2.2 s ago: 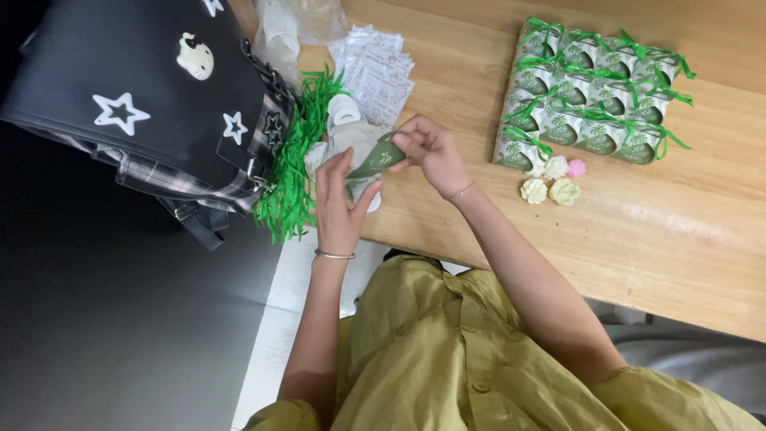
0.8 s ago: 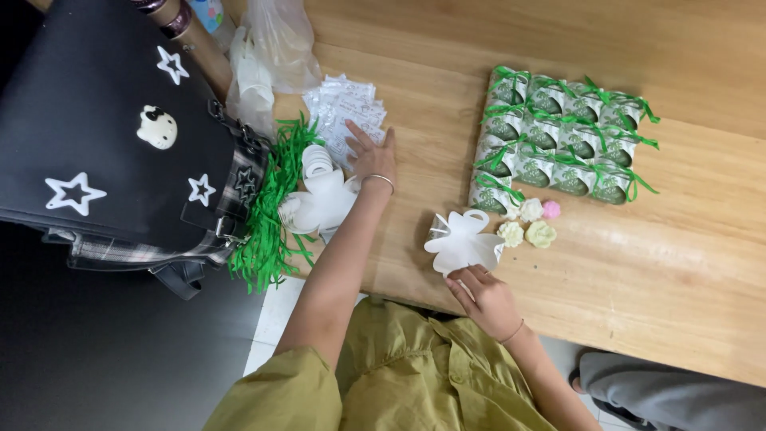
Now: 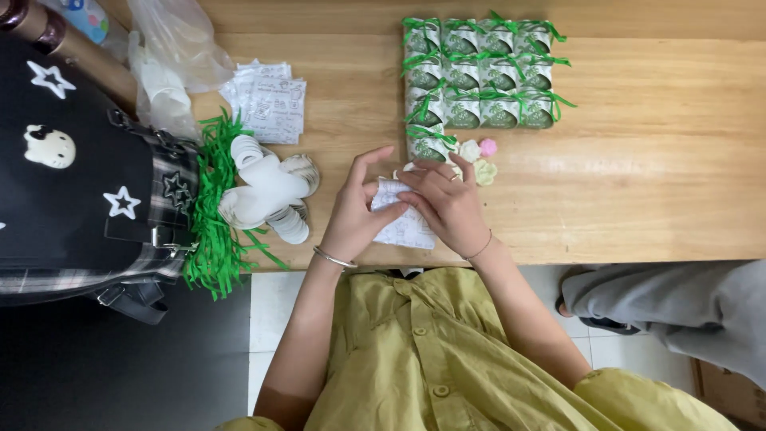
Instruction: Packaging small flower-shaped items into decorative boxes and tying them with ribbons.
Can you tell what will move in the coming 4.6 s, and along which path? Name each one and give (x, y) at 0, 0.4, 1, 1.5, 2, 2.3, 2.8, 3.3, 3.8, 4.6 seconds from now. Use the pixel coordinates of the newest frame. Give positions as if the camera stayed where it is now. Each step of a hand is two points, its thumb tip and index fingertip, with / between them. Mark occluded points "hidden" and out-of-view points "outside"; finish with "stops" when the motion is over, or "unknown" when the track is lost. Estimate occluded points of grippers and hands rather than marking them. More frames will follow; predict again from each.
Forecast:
small printed clear plastic bag: (403, 217) (415, 236) (426, 192) (428, 199) (426, 189) (443, 200) (430, 224) (403, 219) (400, 223) (397, 223)
pale green flower candle: (485, 172) (485, 172) (485, 172) (485, 172) (485, 172) (485, 172) (485, 172) (485, 172) (505, 162) (497, 135)
left hand: (405, 206)/(389, 150) (411, 234)/(412, 174) (410, 186)/(399, 186) (429, 206)/(418, 201) (427, 206)/(420, 204) (459, 239)/(442, 220) (433, 252)/(435, 192) (419, 242)/(402, 190) (413, 243)/(398, 193) (410, 245)/(393, 196)
right hand: (403, 199)/(403, 173) (440, 198)/(433, 199) (427, 197)/(438, 191) (428, 201)/(442, 188) (427, 206)/(434, 196) (426, 218)/(423, 199) (427, 238)/(425, 207) (477, 192)/(502, 162) (491, 177)/(510, 162) (521, 129)/(474, 108)

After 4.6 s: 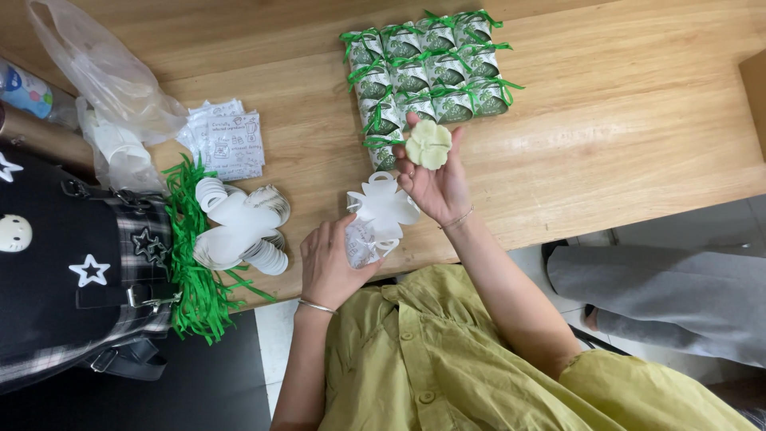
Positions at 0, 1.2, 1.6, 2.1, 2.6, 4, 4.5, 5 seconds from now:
small printed clear plastic bag: (360, 242) (360, 244) (359, 244) (352, 214) (363, 219) stops
pale green flower candle: (427, 144) (417, 154) (422, 135) (408, 152) (375, 201) (370, 201) (365, 211) (356, 215)
left hand: (378, 260)/(351, 215) (376, 263)/(350, 215) (376, 263)/(350, 215) (380, 235)/(342, 184) (382, 239)/(348, 177) (356, 211)/(362, 197) (370, 217)/(369, 196) (365, 216)/(367, 195)
right hand: (461, 127)/(411, 116) (445, 134)/(408, 126) (455, 134)/(412, 129) (413, 169)/(401, 141) (379, 224)/(375, 185) (404, 190)/(388, 191) (386, 230)/(371, 194) (389, 221)/(378, 205)

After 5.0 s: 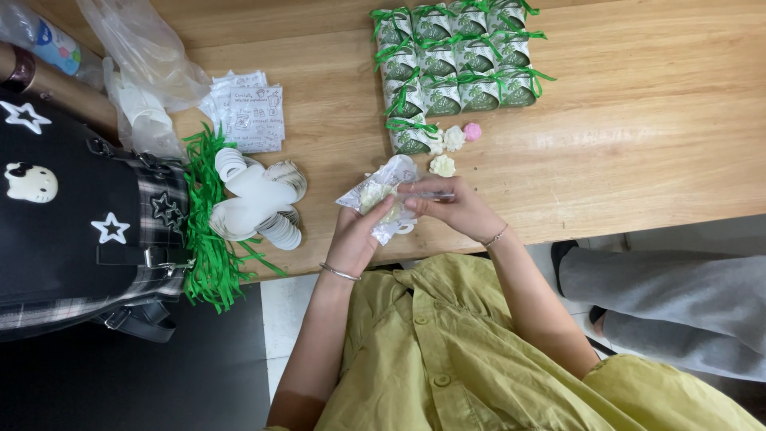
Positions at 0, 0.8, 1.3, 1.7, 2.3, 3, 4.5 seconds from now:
small printed clear plastic bag: (383, 199) (405, 192) (407, 197) (406, 197) (409, 208) (410, 201) (383, 193)
pale green flower candle: (379, 199) (399, 202) (407, 204) (405, 200) (412, 217) (409, 210) (384, 192)
left hand: (387, 200)/(390, 180) (375, 186)/(374, 188) (392, 189)/(367, 152) (386, 190)/(380, 188) (393, 190)/(382, 181) (421, 224)/(406, 174) (383, 191)/(367, 189)
right hand: (411, 207)/(400, 191) (437, 190)/(443, 183) (436, 181)/(453, 147) (434, 179)/(434, 176) (431, 175)/(432, 175) (439, 180)/(440, 172) (409, 197)/(402, 174)

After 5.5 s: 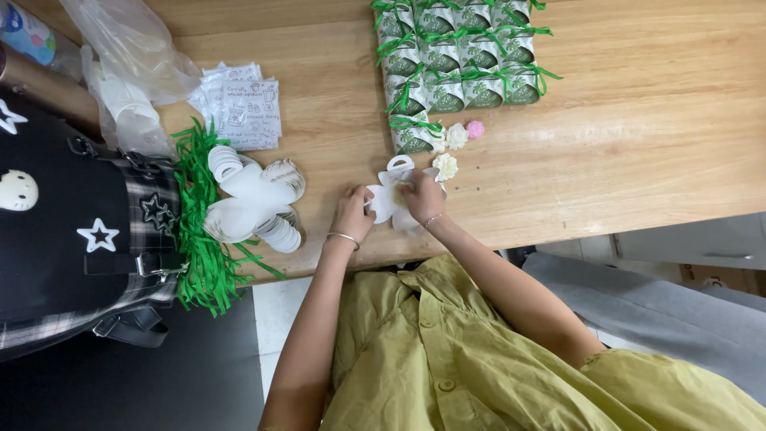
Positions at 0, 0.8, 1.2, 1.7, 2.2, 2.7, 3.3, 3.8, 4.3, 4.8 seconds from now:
green and white petal-fold paper box: (395, 198) (392, 206) (420, 251) (420, 251) (420, 251) (420, 251) (420, 251) (420, 251) (420, 251) (412, 232)
small printed clear plastic bag: (409, 195) (396, 206) (423, 244) stops
pale green flower candle: (405, 193) (396, 205) hidden hidden hidden hidden (418, 237) stops
left hand: (374, 211)/(370, 196) (388, 196)/(372, 165) (312, 201)/(294, 178) outside outside unknown
right hand: (401, 187)/(408, 183) (393, 194)/(405, 171) (413, 242)/(407, 233) (94, 223)/(62, 215) outside outside unknown

